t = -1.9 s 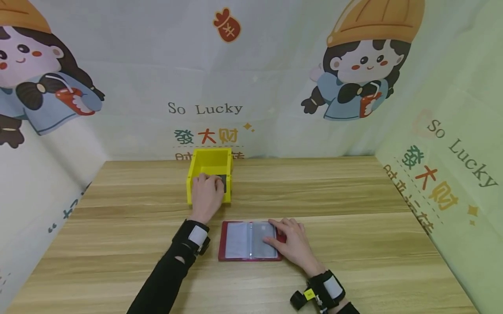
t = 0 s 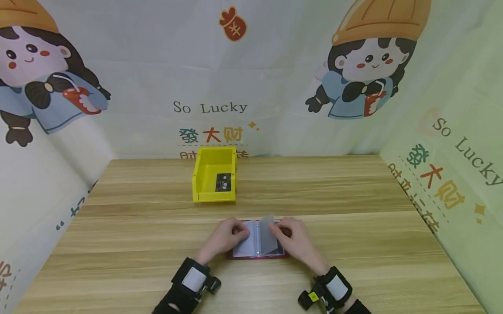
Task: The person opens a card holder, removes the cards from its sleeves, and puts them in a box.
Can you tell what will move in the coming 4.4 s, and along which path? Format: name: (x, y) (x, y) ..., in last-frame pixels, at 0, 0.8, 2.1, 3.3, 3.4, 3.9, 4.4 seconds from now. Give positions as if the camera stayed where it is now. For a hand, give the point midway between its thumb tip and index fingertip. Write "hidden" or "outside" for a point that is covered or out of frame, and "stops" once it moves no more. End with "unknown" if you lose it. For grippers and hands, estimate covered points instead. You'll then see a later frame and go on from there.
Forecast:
left hand: (243, 228) (240, 222) (241, 226) (252, 226) stops
right hand: (264, 225) (253, 234) (249, 231) (273, 232) stops

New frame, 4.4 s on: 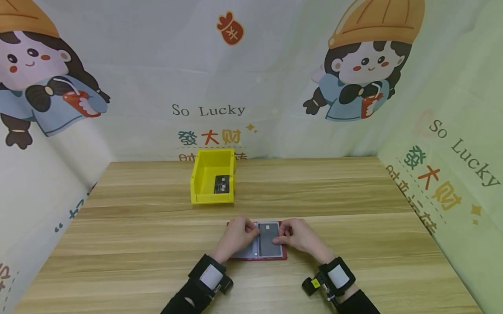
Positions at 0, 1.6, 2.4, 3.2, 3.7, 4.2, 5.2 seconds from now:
black chip card: (270, 240) (270, 239) (268, 240) (264, 239) (259, 238) (252, 237) (225, 198)
left hand: (252, 226) (251, 229) (250, 229) (250, 233) (247, 230) (243, 226) (215, 190)

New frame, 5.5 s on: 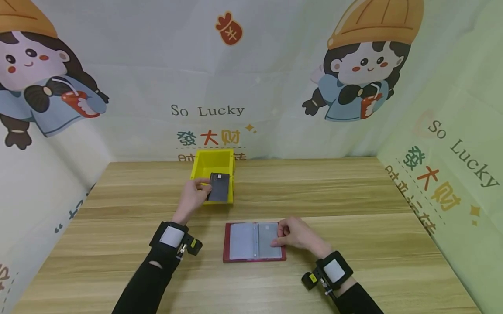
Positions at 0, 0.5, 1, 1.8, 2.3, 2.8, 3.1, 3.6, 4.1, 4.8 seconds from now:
black chip card: (219, 188) (216, 177) (221, 182) stops
left hand: (208, 182) (205, 173) (213, 179) (219, 189) (218, 185) (246, 209) (251, 228) stops
right hand: (269, 236) (269, 236) (269, 236) (269, 235) (269, 235) (270, 235) (268, 233) (264, 223) stops

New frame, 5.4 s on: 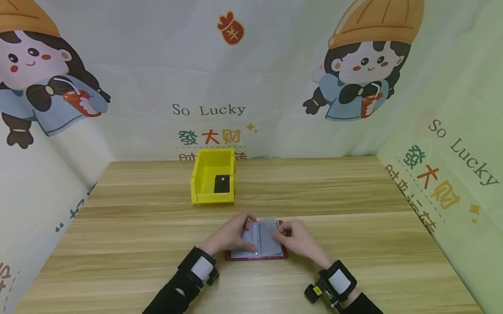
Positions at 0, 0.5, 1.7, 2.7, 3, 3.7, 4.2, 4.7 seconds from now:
left hand: (251, 229) (248, 223) (235, 223) (248, 225) (256, 225) stops
right hand: (268, 233) (262, 231) (247, 235) (271, 232) stops

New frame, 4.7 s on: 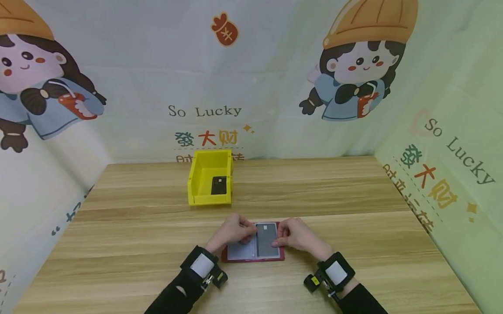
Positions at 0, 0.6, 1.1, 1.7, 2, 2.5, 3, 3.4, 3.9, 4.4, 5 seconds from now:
black chip card: (267, 240) (267, 241) (266, 240) (266, 240) (264, 240) (261, 240) (257, 240) (254, 240) (245, 236) (232, 221) (221, 202)
left hand: (250, 226) (250, 226) (249, 227) (247, 230) (246, 231) (246, 232) (247, 231) (244, 230) (234, 225) (220, 212) (209, 195)

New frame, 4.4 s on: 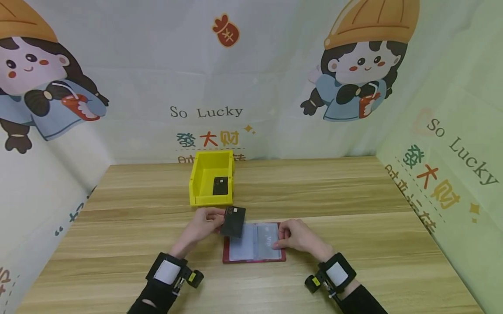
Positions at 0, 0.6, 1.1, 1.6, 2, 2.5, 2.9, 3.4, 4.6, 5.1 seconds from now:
black chip card: (233, 222) (223, 202) (217, 189) (216, 183) (218, 182) stops
left hand: (222, 213) (210, 196) (206, 187) (207, 182) (209, 181) (213, 185) (216, 189) (216, 185) (256, 230) (255, 229)
right hand: (270, 238) (270, 238) (270, 238) (270, 237) (270, 237) (270, 238) (270, 238) (270, 237) (265, 227) (264, 224)

